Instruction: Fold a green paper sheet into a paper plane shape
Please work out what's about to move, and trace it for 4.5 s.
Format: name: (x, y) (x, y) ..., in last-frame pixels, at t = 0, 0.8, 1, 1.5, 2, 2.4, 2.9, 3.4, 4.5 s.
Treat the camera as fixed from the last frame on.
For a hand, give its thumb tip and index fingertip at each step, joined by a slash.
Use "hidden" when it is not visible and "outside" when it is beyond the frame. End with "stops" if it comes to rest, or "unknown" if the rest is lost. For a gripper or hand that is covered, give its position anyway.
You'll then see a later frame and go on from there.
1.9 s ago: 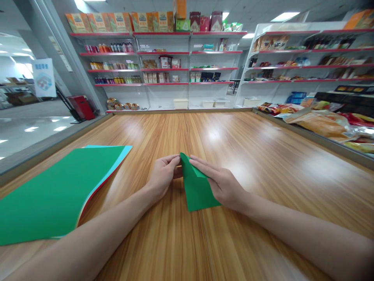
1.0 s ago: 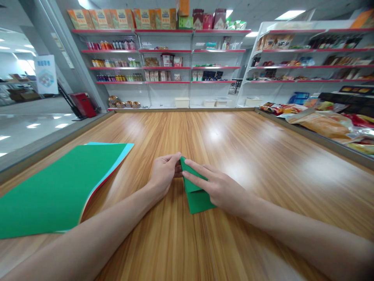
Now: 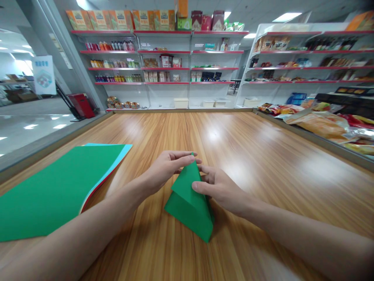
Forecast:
folded green paper plane: (190, 199) (197, 174) (197, 178) (199, 183) (199, 182) (199, 181) (200, 182) (199, 181) (196, 191)
left hand: (195, 157)/(200, 158) (202, 169)/(197, 171) (203, 167)/(198, 175) (202, 170)/(199, 180) (200, 173)/(197, 181) (200, 173)/(197, 180) (201, 173)/(197, 181) (201, 172)/(196, 183) (197, 174)/(195, 188)
right hand: (191, 185)/(185, 176) (205, 164)/(204, 166) (213, 161)/(206, 164) (211, 163)/(210, 174) (211, 164)/(211, 174) (212, 165)/(212, 175) (212, 165)/(211, 175) (213, 165)/(211, 175) (217, 156)/(214, 180)

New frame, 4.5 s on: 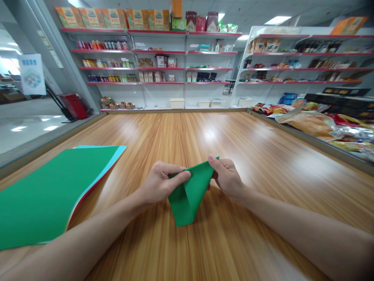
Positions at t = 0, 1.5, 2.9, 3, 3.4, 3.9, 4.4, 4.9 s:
folded green paper plane: (190, 191) (192, 195) (192, 190) (191, 190) (191, 187) (190, 186) (187, 178) (185, 179)
left hand: (190, 174)/(188, 188) (191, 177)/(194, 187) (191, 173)/(192, 184) (190, 171)/(191, 184) (189, 169)/(191, 182) (188, 169)/(190, 178) (182, 162)/(184, 169) (180, 160)/(180, 168)
right hand: (210, 156)/(208, 180) (216, 154)/(202, 164) (204, 163)/(206, 184) (203, 163)/(204, 186) (199, 168)/(200, 192) (197, 171)/(198, 195) (193, 171)/(196, 199) (189, 182)/(199, 216)

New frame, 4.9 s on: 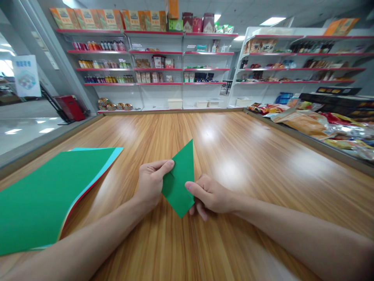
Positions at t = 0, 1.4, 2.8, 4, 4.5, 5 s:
folded green paper plane: (181, 180) (190, 161) (190, 163) (165, 156) (172, 150) (169, 149)
left hand: (176, 161)/(176, 168) (179, 163)/(191, 174) (193, 174)/(184, 204) (186, 163)/(182, 188) (180, 160)/(174, 185) (187, 167)/(179, 187)
right hand: (184, 182)/(194, 216) (196, 166)/(204, 194) (192, 167)/(203, 191) (188, 169)/(191, 196) (180, 180)/(187, 208) (178, 185)/(192, 209)

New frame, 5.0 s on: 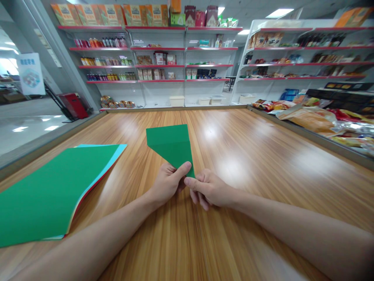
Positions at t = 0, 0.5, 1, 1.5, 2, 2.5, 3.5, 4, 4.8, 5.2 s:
folded green paper plane: (173, 146) (177, 148) (178, 155) (178, 152) (174, 154) (177, 154) (177, 154) (187, 155) (186, 158) (196, 155)
left hand: (191, 163)/(183, 183) (187, 157)/(177, 182) (161, 147)/(161, 168) (196, 173)/(175, 188) (176, 155)/(168, 181) (165, 146)/(161, 165) (164, 146)/(160, 163) (193, 171)/(184, 185) (192, 172)/(187, 193) (197, 176)/(195, 187)
right hand: (183, 181)/(196, 205) (184, 181)/(195, 208) (185, 187)/(201, 214) (184, 187)/(200, 214) (183, 189)/(201, 218) (185, 189)/(203, 215) (186, 183)/(200, 207) (188, 183)/(195, 209) (187, 185)/(197, 210) (194, 166)/(197, 191)

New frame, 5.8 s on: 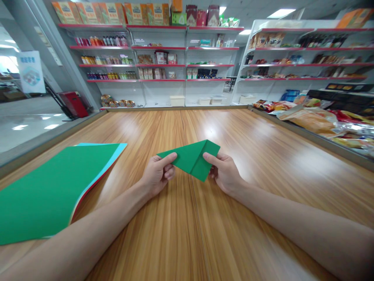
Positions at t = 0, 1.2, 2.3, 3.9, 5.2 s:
folded green paper plane: (193, 158) (183, 181) (194, 194) (180, 221) (187, 199)
left hand: (177, 155)/(167, 165) (184, 159)/(183, 166) (193, 168)/(189, 183) unknown
right hand: (204, 153)/(203, 158) (192, 176)/(207, 195) (197, 170)/(209, 190) (194, 176)/(208, 203) (192, 192)/(213, 215)

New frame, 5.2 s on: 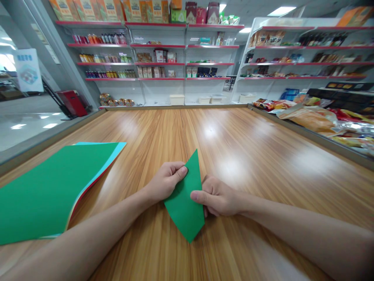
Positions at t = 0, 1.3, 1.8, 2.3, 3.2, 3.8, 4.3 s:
folded green paper plane: (187, 200) (183, 180) (187, 167) (187, 167) (185, 198) (188, 203) (192, 196)
left hand: (191, 168)/(184, 181) (179, 156)/(178, 166) (179, 161)/(186, 153) (178, 158)/(184, 153) (186, 180)/(192, 176) (190, 187)/(191, 187) (192, 187)/(194, 171)
right hand: (192, 192)/(214, 215) (191, 179)/(206, 202) (195, 163)/(196, 163) (194, 163)/(195, 164) (198, 179)/(197, 180) (194, 184)/(192, 185) (197, 176)/(191, 176)

